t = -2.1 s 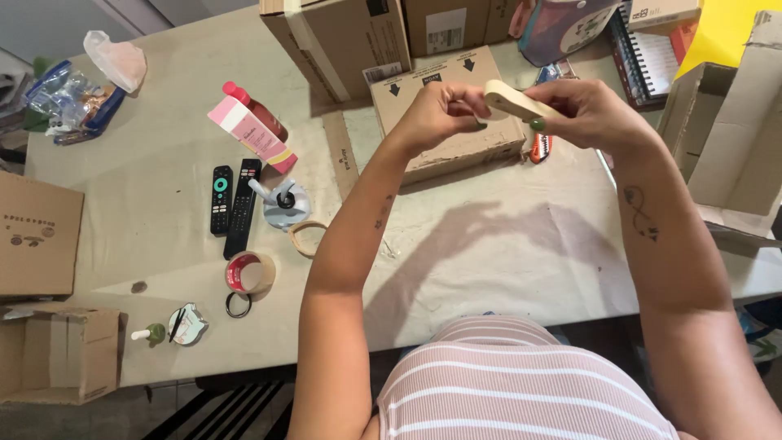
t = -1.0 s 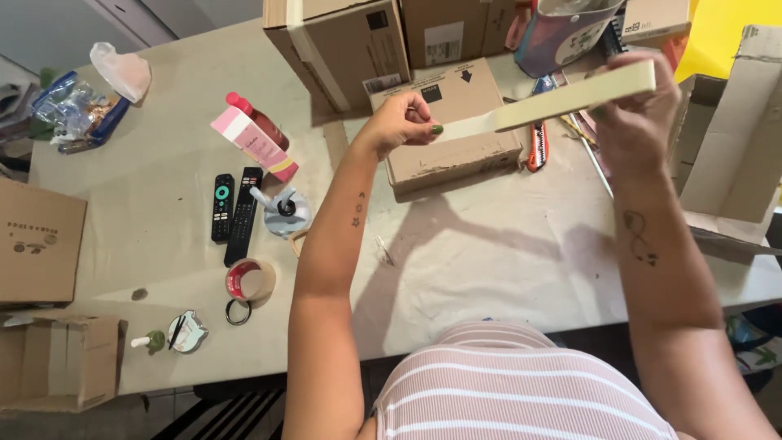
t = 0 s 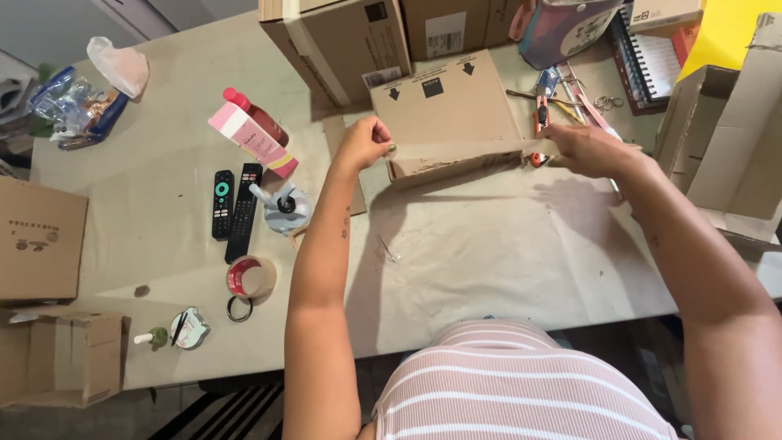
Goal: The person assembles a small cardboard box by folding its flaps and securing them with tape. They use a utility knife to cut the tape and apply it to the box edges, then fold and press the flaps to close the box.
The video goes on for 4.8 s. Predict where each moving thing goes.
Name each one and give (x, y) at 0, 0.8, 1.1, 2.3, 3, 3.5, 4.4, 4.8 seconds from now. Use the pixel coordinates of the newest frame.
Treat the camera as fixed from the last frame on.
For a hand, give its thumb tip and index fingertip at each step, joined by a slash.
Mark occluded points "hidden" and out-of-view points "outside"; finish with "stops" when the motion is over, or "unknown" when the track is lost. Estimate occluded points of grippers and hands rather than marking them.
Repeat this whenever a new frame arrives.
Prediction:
masking tape roll: (586, 149) (572, 170) (567, 177) hidden (550, 210) stops
small shallow cardboard box with printed arrows: (446, 116) (446, 116) (446, 116) (446, 116) (446, 116) (446, 116) (454, 111) (447, 70)
strip of masking tape: (464, 150) (458, 163) (442, 200) (495, 188) (488, 142) (464, 161) (463, 100) (446, 38)
left hand: (390, 148)/(387, 139) (393, 177)/(386, 169) (379, 207)/(380, 204) (484, 179)/(486, 173) (449, 175)/(453, 156) (409, 184)/(409, 180) (375, 116)/(376, 121) (366, 59)/(367, 64)
right hand: (546, 162)/(538, 135) (520, 147)/(520, 145) (497, 185)/(501, 181) (505, 195)/(503, 194) (531, 112)/(525, 110) (520, 147)/(522, 141) (547, 82)/(540, 78) (524, 17)/(526, 10)

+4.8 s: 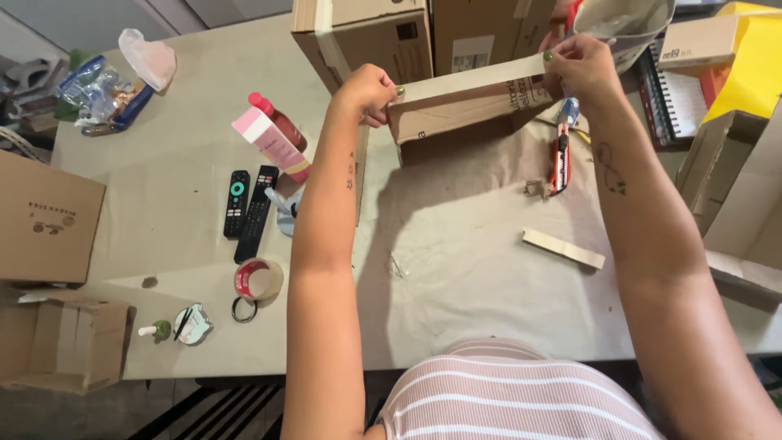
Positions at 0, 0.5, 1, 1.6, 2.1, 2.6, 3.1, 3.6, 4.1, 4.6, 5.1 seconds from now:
small shallow cardboard box with printed arrows: (470, 112) (469, 95) (466, 96) (465, 101) (465, 101) (468, 95) (463, 94) (459, 99) (461, 98) (469, 105) (462, 105)
strip of masking tape: (472, 79) (463, 56) (463, 56) (462, 61) (460, 63) (449, 64) (461, 60) (457, 59) (453, 58) (454, 64) (456, 69)
left hand: (391, 93)/(393, 98) (395, 73)/(393, 78) (395, 73)/(396, 76) (389, 82)/(392, 83) (388, 82)/(393, 84) (506, 113)/(494, 50) (441, 129)/(412, 70) (438, 133)/(414, 71) (449, 127)/(420, 70) (457, 121)/(458, 58) (421, 119)/(408, 84)
right hand: (550, 66)/(553, 60) (533, 27)/(539, 32) (533, 27)/(539, 37) (529, 38)/(539, 43) (529, 39)/(539, 46) (525, 37)/(545, 27) (532, 39)/(540, 19) (477, 92)/(492, 46) (471, 94)/(473, 52) (468, 106)/(465, 61) (489, 106)/(498, 55)

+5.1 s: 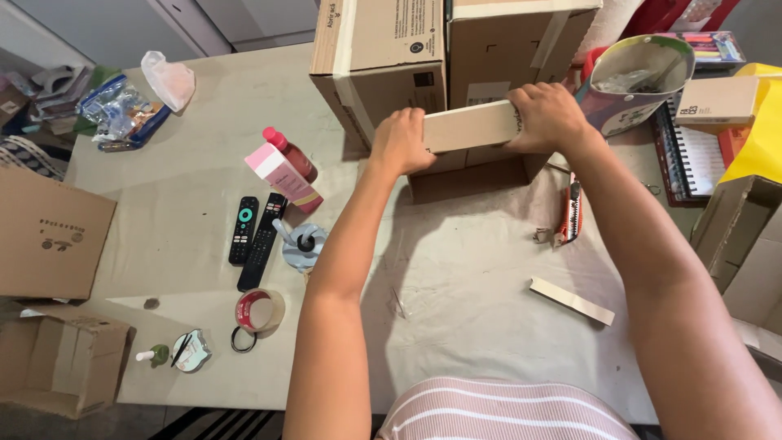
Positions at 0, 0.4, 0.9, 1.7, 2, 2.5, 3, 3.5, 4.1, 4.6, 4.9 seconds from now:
small shallow cardboard box with printed arrows: (473, 144) (470, 144) (476, 144) (473, 145) (473, 151) (472, 177) stops
strip of masking tape: (468, 110) (461, 119) (472, 119) (465, 121) (454, 164) (451, 298) (446, 306) (443, 313) stops
left hand: (430, 158)/(419, 122) (448, 157)/(398, 101) (453, 163)/(432, 110) (441, 169)/(417, 124) (442, 172)/(393, 141) (420, 215)/(400, 184) (423, 228)/(413, 205) (418, 230)/(413, 207) (421, 230)/(415, 208) (475, 246)/(483, 231) (450, 243)/(460, 231)
right hand: (500, 149)/(511, 99) (505, 151)/(526, 73) (515, 151)/(520, 93) (513, 155)/(537, 95) (514, 158)/(553, 111) (502, 231)/(538, 185) (477, 258)/(499, 229) (456, 226)/(461, 220) (482, 188)/(479, 186) (520, 219)/(522, 216) (489, 240)/(491, 221)

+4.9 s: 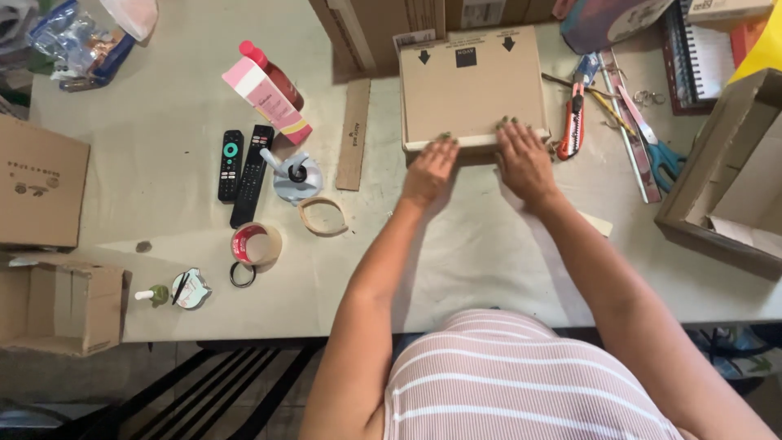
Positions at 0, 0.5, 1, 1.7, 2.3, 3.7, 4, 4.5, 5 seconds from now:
small shallow cardboard box with printed arrows: (473, 93) (473, 93) (473, 93) (473, 93) (487, 103) (489, 91) (503, 119) (473, 96) (453, 104)
strip of masking tape: (477, 141) (477, 141) (477, 141) (477, 141) (498, 110) hidden hidden hidden hidden
left hand: (452, 158)/(462, 144) (412, 146)/(409, 148) (419, 156)/(412, 139) (419, 167)/(389, 136) (433, 150)/(392, 102) (480, 106)/(477, 89) (480, 52)/(484, 34) (487, 54)/(509, 3) (499, 111)/(526, 30)
right hand: (492, 150)/(495, 129) (531, 147)/(531, 121) (531, 161)/(560, 119) (541, 151)/(558, 123) (551, 115)/(587, 81) (480, 137)/(530, 96) (496, 115)/(550, 46) (516, 62)/outside (514, 81)/(544, 31)

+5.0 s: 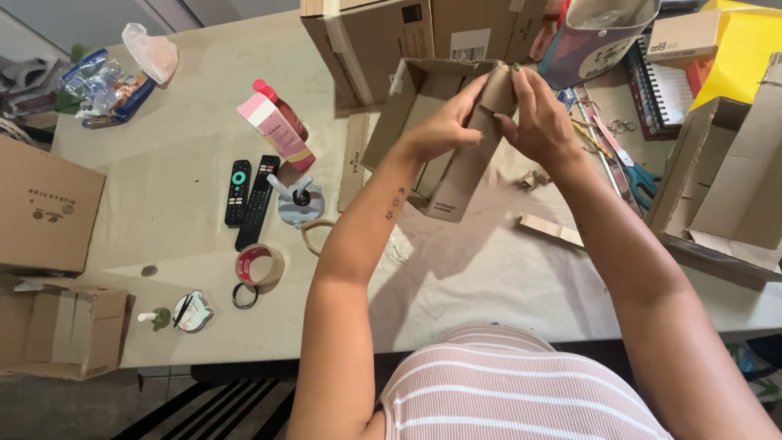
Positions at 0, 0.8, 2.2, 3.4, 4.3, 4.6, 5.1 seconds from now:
small shallow cardboard box with printed arrows: (442, 134) (411, 88) (465, 149) (476, 116) (458, 132) (461, 129) (480, 124)
left hand: (482, 137)/(502, 70) (491, 149)/(532, 90) (391, 139)/(388, 121) (389, 100)/(393, 80) (366, 89)/(366, 75) (388, 85)/(371, 59) (484, 125)/(481, 98)
right hand: (494, 113)/(517, 71) (509, 118)/(559, 69) (532, 133)/(553, 83) (555, 100)/(557, 73) (540, 98)/(541, 102) (539, 97)/(542, 68) (519, 111)/(555, 60)

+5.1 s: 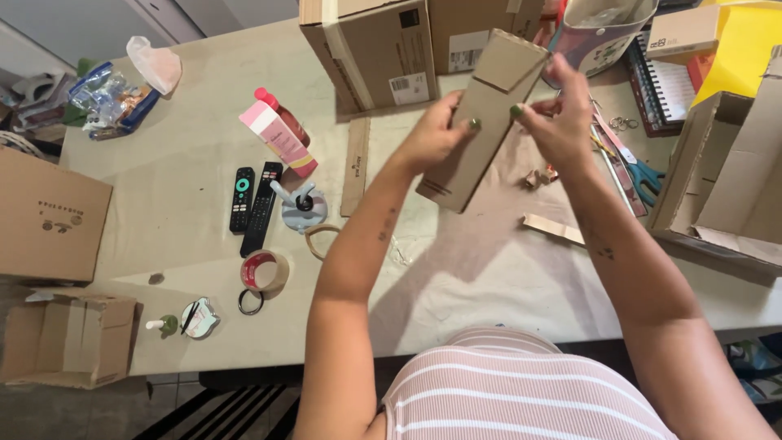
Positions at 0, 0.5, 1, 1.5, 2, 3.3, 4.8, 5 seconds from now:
small shallow cardboard box with printed arrows: (481, 122) (474, 145) (452, 141) (439, 138) (436, 140) (453, 119) (445, 117) (443, 116)
left hand: (485, 123)/(481, 96) (461, 114)/(456, 122) (465, 115)/(454, 116) (459, 80)/(446, 90) (457, 77)/(454, 91) (458, 75)/(455, 87) (475, 121)/(474, 57) (474, 120)/(473, 55)
right hand: (520, 108)/(555, 55) (516, 102)/(527, 80) (477, 130)/(495, 68) (478, 79)/(489, 73) (484, 71)/(494, 67) (514, 26)/(520, 39) (522, 63)/(531, 83) (518, 59)/(527, 81)

